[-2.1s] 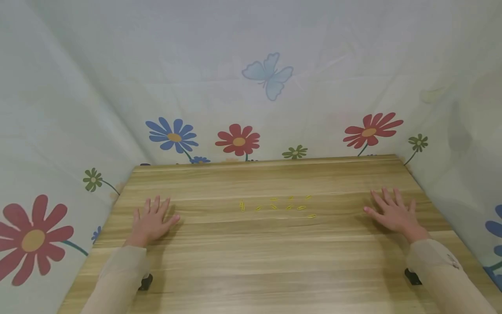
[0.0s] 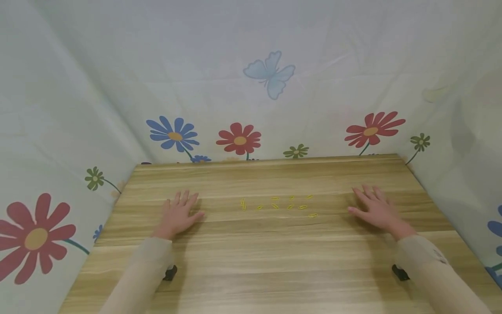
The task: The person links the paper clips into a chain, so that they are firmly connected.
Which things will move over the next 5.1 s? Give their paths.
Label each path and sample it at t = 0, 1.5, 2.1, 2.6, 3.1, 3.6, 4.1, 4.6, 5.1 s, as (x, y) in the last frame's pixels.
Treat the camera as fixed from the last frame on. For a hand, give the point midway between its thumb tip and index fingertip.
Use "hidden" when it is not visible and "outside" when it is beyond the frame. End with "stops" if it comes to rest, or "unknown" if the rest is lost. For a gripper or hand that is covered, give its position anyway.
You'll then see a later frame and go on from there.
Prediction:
left hand: (197, 201) (239, 198) (235, 201) (234, 205) stops
right hand: (344, 197) (307, 212) (308, 215) (309, 221) (305, 221) stops

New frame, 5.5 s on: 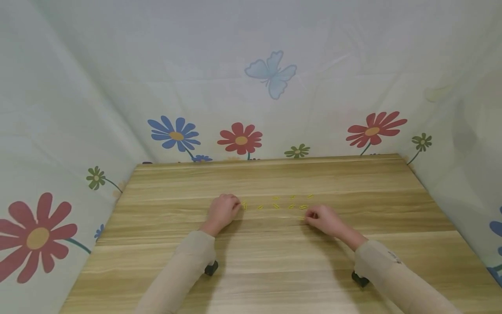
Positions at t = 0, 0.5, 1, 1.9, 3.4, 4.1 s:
yellow paper clip: (304, 217) (299, 212) (291, 210) (283, 213) stops
yellow paper clip: (243, 206) (250, 204) (264, 208) (279, 213) (274, 218) hidden
left hand: (237, 204) (242, 204) (256, 209) (272, 214) (265, 218) (275, 215)
right hand: (299, 218) (296, 214) (289, 210) (281, 212) stops

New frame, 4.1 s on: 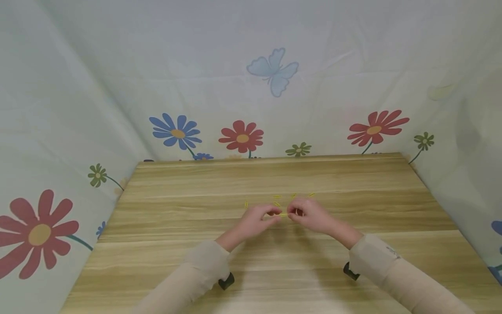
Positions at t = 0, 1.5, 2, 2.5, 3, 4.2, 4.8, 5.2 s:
yellow paper clip: (284, 215) (275, 226) (274, 226) (273, 226) (273, 226) (274, 225) (278, 219) (281, 216)
yellow paper clip: hidden hidden (304, 205) (304, 205) (304, 205) (302, 202) (292, 206) (288, 211)
left hand: (276, 213) (267, 225) (266, 226) (265, 226) (265, 226) (266, 224) (271, 218) (273, 216)
right hand: (283, 214) (298, 206) (304, 201) (300, 202) (300, 204) (299, 200) (290, 205) (286, 209)

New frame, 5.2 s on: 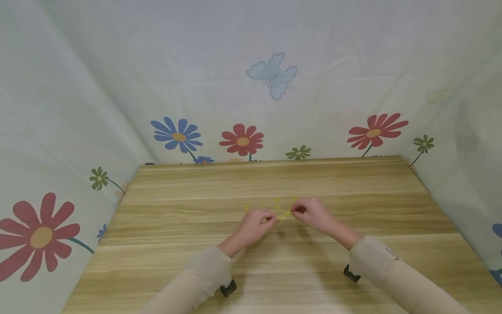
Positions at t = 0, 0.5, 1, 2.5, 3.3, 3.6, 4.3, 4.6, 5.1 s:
yellow paper clip: (288, 213) (285, 215) (284, 217) (280, 218) (280, 226) (278, 226) stops
left hand: (273, 218) (274, 217) (272, 218) (272, 220) (272, 227) (269, 227) stops
right hand: (286, 211) (282, 215) (281, 215) (278, 216) (279, 224) (287, 218) (295, 203) (290, 203) (288, 204)

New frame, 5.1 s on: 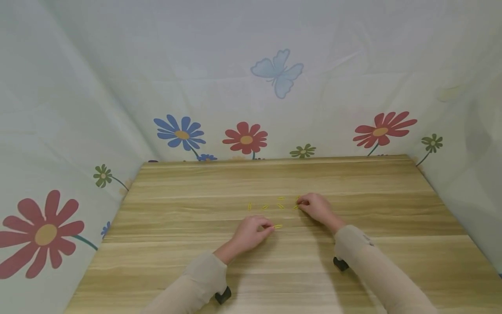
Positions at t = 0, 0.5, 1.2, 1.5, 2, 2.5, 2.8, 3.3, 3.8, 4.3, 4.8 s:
yellow paper clip: (297, 207) (297, 206) (297, 207) (299, 206) (297, 208) (288, 211) (285, 214) (282, 217) stops
right hand: (291, 204) (292, 205) (293, 206) (296, 206) (295, 207) (285, 209) (282, 211) (279, 215) stops

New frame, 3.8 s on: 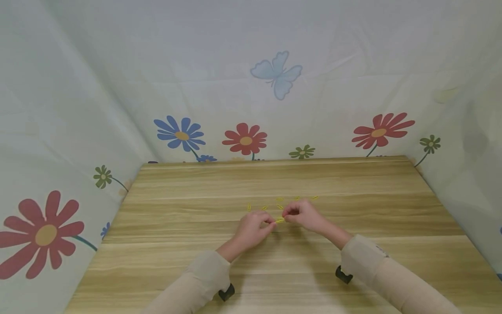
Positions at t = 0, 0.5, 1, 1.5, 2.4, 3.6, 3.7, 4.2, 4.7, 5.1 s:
yellow paper clip: (281, 219) (282, 219) (281, 219) (283, 219) (282, 228) (278, 230) stops
right hand: (279, 216) (278, 218) (278, 217) (282, 217) (279, 225) (294, 213) (296, 209) (308, 196) (311, 197) (311, 200)

